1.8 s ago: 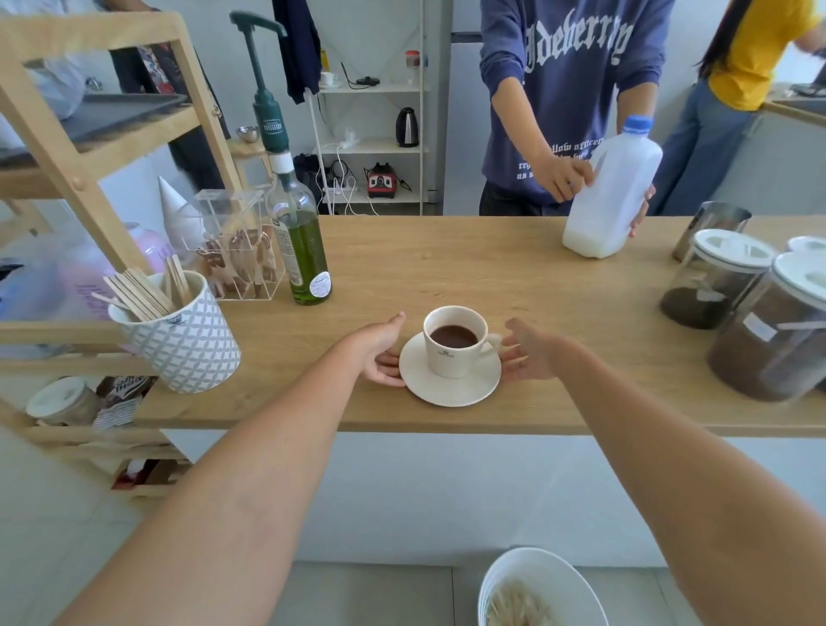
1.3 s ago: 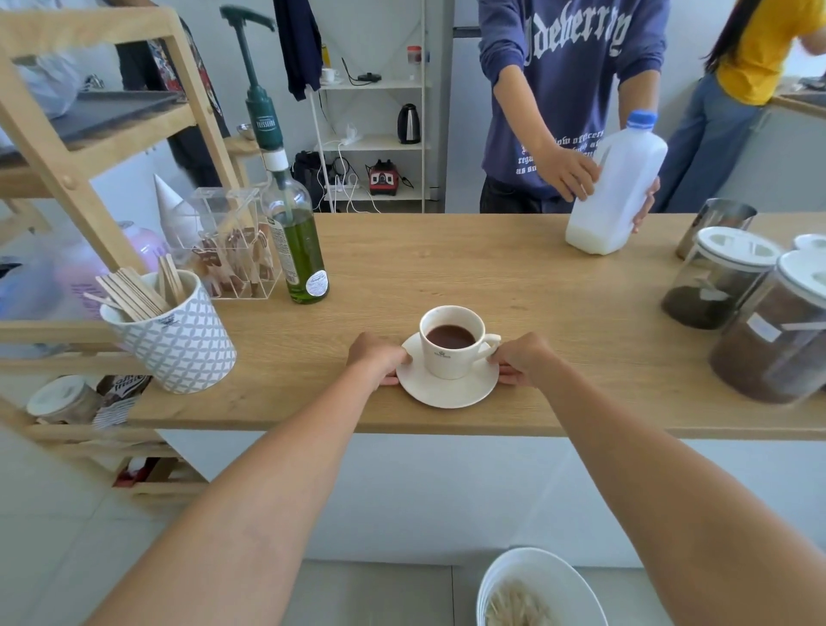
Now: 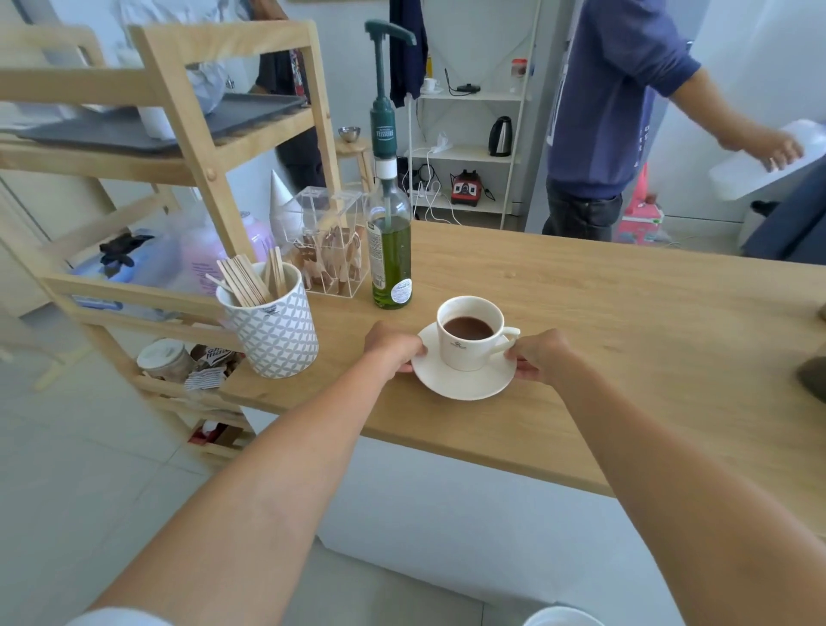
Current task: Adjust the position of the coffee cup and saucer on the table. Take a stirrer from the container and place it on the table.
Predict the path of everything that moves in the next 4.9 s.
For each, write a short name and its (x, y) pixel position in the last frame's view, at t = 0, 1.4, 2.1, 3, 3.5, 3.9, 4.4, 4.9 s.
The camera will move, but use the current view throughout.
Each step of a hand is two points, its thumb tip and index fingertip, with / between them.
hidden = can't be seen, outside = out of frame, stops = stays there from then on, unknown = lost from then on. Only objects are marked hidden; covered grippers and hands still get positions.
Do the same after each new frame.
white coffee cup: (470, 333) (425, 323) stops
white saucer: (465, 368) (415, 349) stops
wooden stirrer: hidden hidden hidden hidden hidden (271, 272) (327, 237) (380, 330)
left hand: (424, 352)/(411, 338) (379, 338)/(373, 338) (377, 318)/(364, 308) (290, 261)/(274, 268) (276, 259)/(274, 257) (274, 199)/(277, 195) (335, 221)/(339, 223) (372, 353)/(374, 356)
right hand: (509, 360)/(511, 351) (472, 342)/(465, 350) (461, 376)/(482, 354) stops

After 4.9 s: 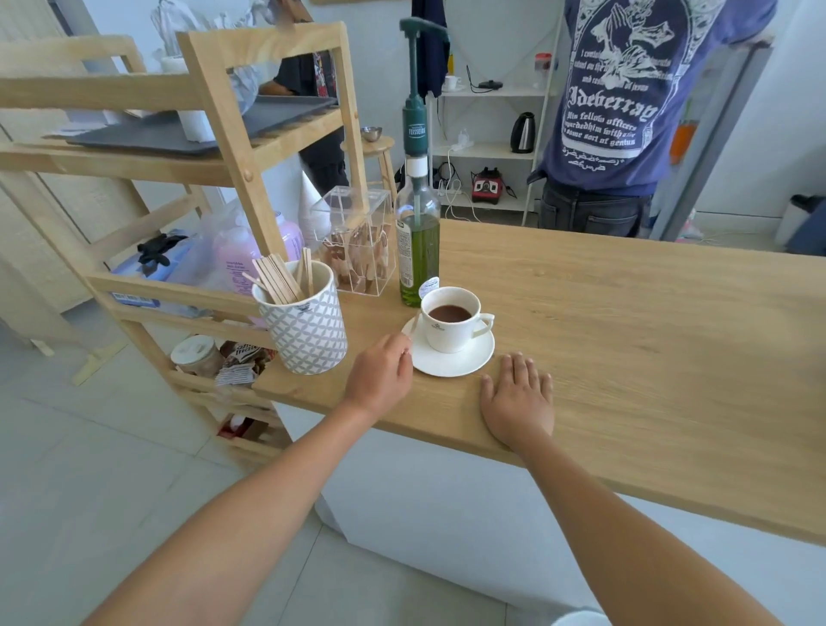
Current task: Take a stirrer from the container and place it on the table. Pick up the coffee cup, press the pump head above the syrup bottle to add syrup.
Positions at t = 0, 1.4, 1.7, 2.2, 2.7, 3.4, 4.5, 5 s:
white coffee cup: (450, 320) (450, 320) (450, 320) (451, 320) (450, 283) (454, 169) (450, 93) (449, 96)
wooden stirrer: (412, 328) (419, 350) stops
left hand: (402, 352)/(404, 354) (384, 260)/(408, 298) (388, 259)/(423, 305) (391, 257)/(432, 304) (383, 205)/(435, 271) (365, 53)/(432, 154) outside/(421, 65) outside
right hand: (489, 375)/(510, 353) (500, 295)/(501, 310) (488, 305)/(481, 323) (490, 312)/(483, 328) (498, 272)/(486, 288) (509, 146)/(491, 167) (503, 68)/(493, 91) (504, 67)/(497, 89)

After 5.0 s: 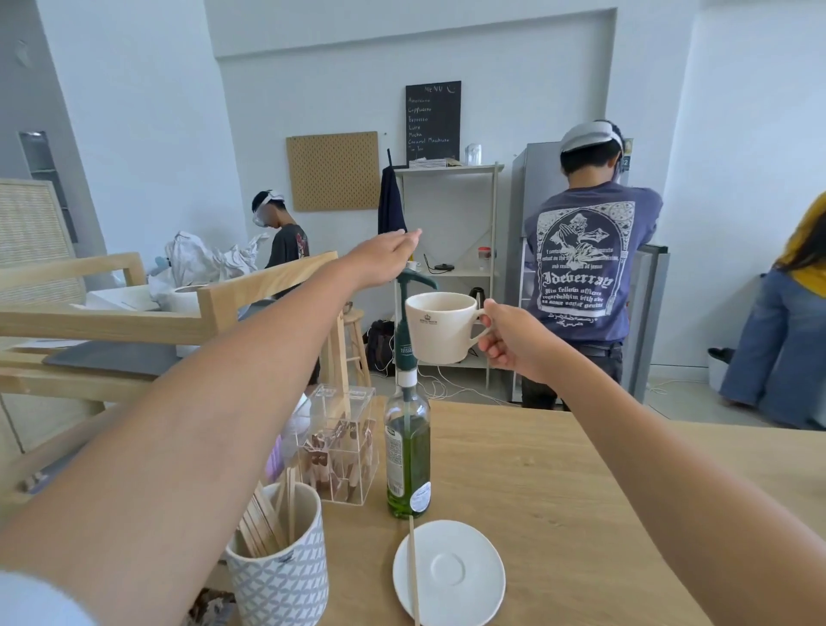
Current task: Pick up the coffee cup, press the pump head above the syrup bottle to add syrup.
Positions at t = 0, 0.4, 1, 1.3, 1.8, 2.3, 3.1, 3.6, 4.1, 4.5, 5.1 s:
white coffee cup: (440, 328) (440, 334) (437, 339) (438, 354) (439, 370) (443, 367) (443, 369) (438, 369) (439, 385) (447, 421) (448, 517)
green syrup pump head: (414, 276) (421, 278) (422, 283) (421, 294) (422, 311) (422, 316) (425, 279) (413, 276) stops
left hand: (414, 236)/(418, 230) (431, 256)/(432, 259) (425, 266)/(440, 275) (426, 279)/(442, 293) (424, 295)/(439, 307) (423, 301)/(437, 317) (422, 259)/(429, 268) (376, 266)/(366, 322) (390, 292)/(405, 367) (396, 330)/(419, 399) (401, 424)/(414, 483)
right hand: (485, 307)/(483, 326) (484, 309)/(483, 332) (481, 317)/(481, 338) (482, 330)/(482, 353) (480, 349)/(483, 370) (486, 349)/(485, 369) (484, 348)/(484, 368) (483, 345)/(481, 369) (484, 362)/(481, 384) (491, 400)/(491, 422) (492, 500)/(493, 521)

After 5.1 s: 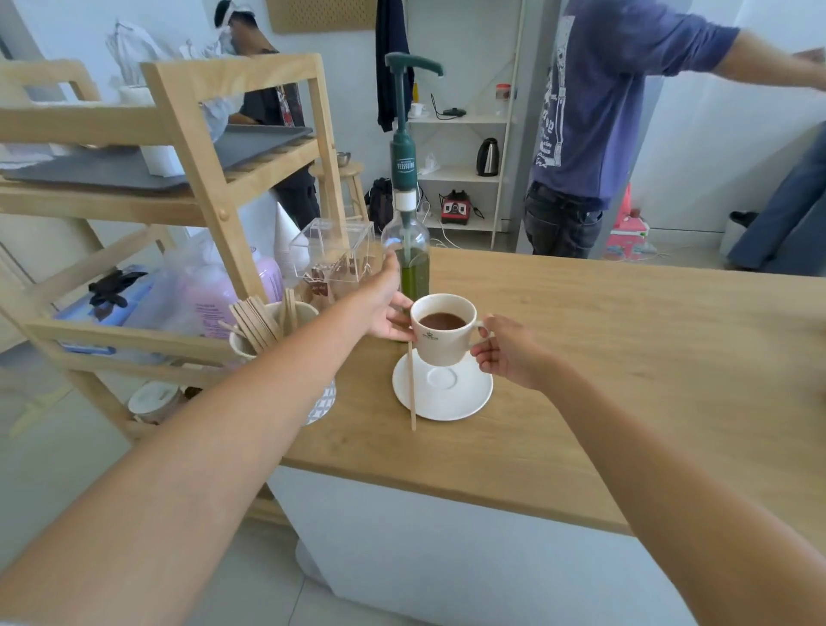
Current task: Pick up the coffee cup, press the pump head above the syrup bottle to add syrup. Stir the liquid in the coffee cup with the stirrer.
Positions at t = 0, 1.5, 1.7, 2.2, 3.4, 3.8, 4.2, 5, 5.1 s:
white coffee cup: (443, 329) (443, 357) stops
wooden stirrer: (412, 386) (413, 379) (416, 388) (409, 347) (452, 331) (449, 331) (437, 327) (445, 317) (451, 326)
left hand: (398, 248)/(411, 309) (391, 386)/(380, 365) stops
right hand: (487, 322)/(486, 337) (420, 431)/(409, 424) (418, 420)/(413, 428) (424, 362)/(416, 362) (459, 274)/(454, 284) (452, 274)/(450, 288) (449, 273)/(449, 288) (458, 272)/(449, 284) (459, 274)/(450, 289)

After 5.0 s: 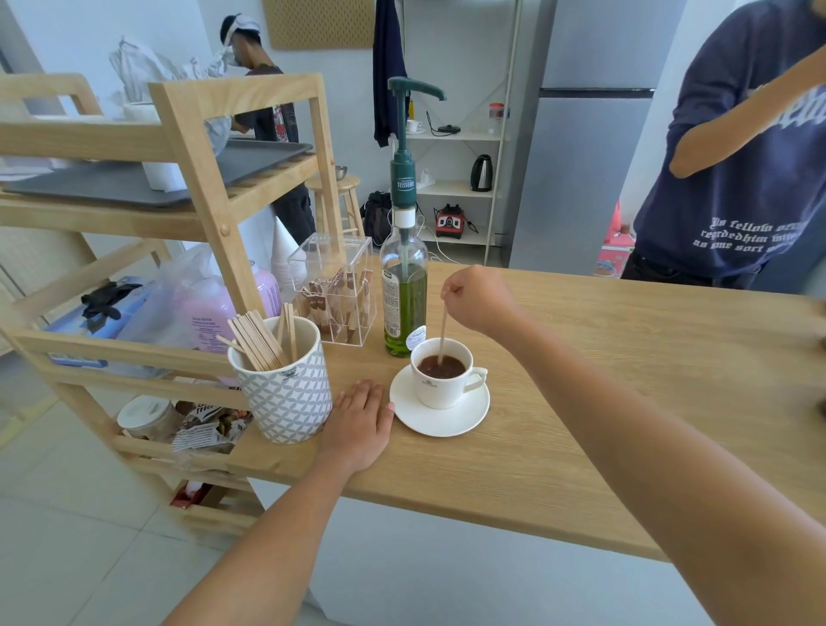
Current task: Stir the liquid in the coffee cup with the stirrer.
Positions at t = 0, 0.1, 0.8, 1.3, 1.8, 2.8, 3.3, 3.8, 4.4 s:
wooden stirrer: (443, 332) (448, 341) (455, 341) (434, 339) (451, 339) (472, 342) (486, 346) (484, 357) (491, 387)
left hand: (391, 401)/(380, 378) (390, 400)/(379, 378) (390, 401)/(379, 378) (390, 401)/(379, 378) (390, 401)/(379, 378) (389, 401)/(378, 378) (390, 400)/(380, 378) (390, 401)/(379, 378) (393, 424)/(383, 394)
right hand: (457, 289)/(447, 300) (457, 290)/(448, 304) (462, 295)/(460, 311) (455, 292)/(452, 311) (461, 294)/(455, 314) (509, 301)/(499, 310) (533, 348)/(532, 346) (530, 362)/(530, 361) (549, 409)/(545, 409)

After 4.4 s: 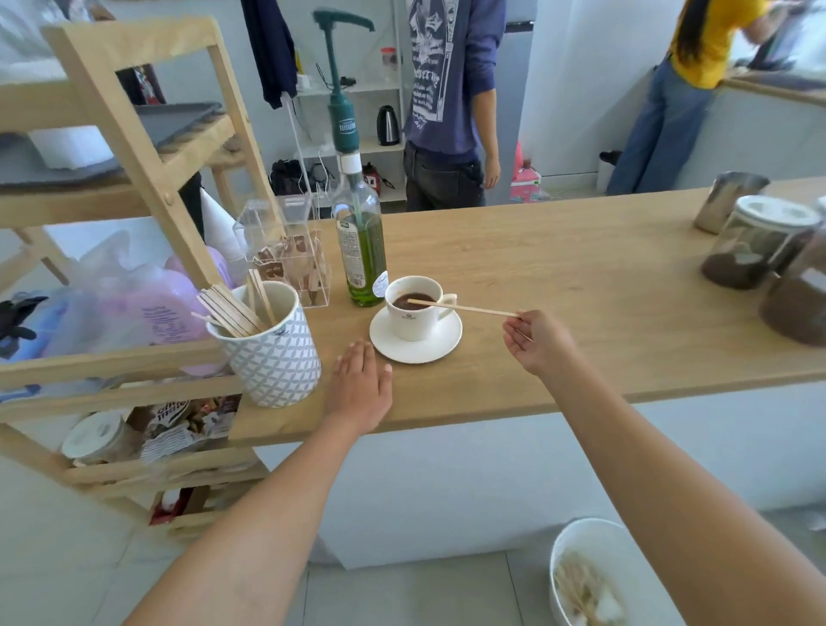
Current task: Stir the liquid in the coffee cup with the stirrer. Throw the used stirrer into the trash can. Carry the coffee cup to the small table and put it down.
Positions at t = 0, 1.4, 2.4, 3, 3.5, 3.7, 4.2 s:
wooden stirrer: (465, 308) (802, 558) hidden hidden hidden hidden hidden
left hand: (385, 363)/(366, 341) (634, 407)/(605, 368) (621, 401)/(593, 365) (469, 389)/(438, 364) (371, 316)/(351, 336) (364, 312)/(350, 328) (370, 302)/(366, 318)
right hand: (517, 315)/(514, 314) outside (762, 464)/(757, 448) (566, 371)/(557, 354) (477, 311)/(478, 319) (472, 305)/(474, 315) (454, 295)/(456, 315)

